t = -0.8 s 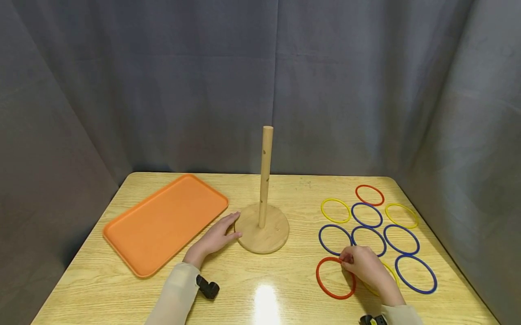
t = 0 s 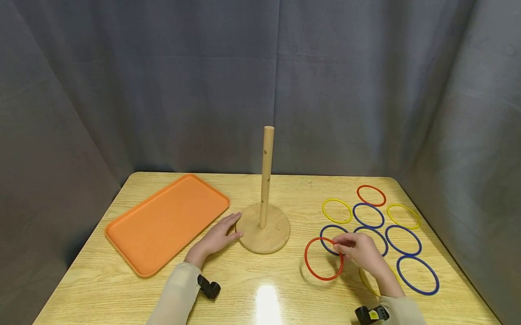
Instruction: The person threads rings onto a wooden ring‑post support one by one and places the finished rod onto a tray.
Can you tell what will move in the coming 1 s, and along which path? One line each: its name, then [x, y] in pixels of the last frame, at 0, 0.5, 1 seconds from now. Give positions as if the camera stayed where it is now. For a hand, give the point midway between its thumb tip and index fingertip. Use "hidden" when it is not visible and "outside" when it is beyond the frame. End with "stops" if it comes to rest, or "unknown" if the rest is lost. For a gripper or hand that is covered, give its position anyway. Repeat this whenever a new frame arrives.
red plastic ring: [324, 259] [307, 219] [294, 183]
right hand: [329, 239] [317, 206] [308, 173]

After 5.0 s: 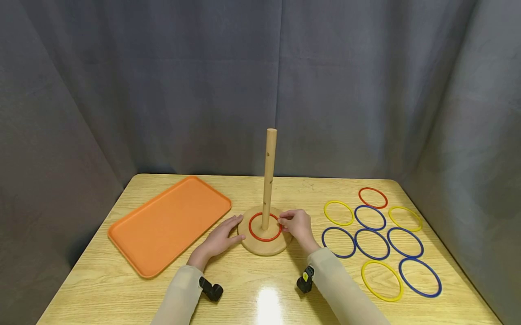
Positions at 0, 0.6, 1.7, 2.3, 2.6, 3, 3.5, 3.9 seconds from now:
blue plastic ring: [339, 242] [339, 242] [339, 242] [337, 245] [337, 245] [334, 243] [325, 229] [314, 208]
right hand: [278, 215] [284, 211] [331, 218] [337, 229] [337, 228] [336, 227] [330, 216] [322, 196]

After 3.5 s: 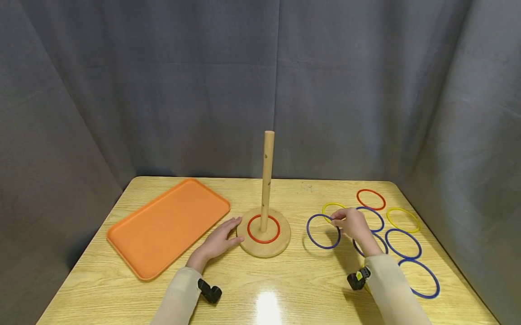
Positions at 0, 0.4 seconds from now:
blue plastic ring: [323, 231] [312, 209]
right hand: [328, 218] [320, 198]

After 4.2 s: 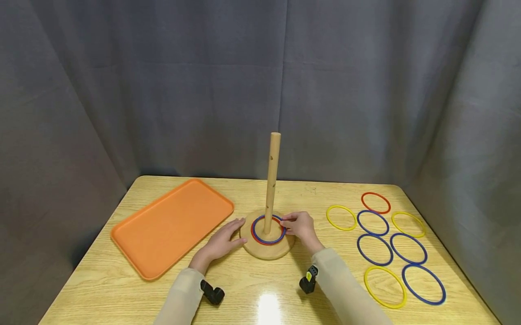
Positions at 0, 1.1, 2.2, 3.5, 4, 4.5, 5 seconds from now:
yellow plastic ring: hidden [385, 287] [385, 287] [388, 287] [384, 292] [378, 288] [359, 254]
right hand: [280, 218] [327, 221] [381, 259] [385, 264] [384, 270] [379, 264] [363, 238]

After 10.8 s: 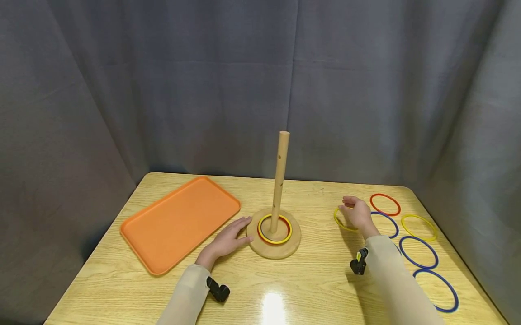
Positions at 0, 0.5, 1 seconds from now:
right hand: [338, 200] [348, 207] [344, 211]

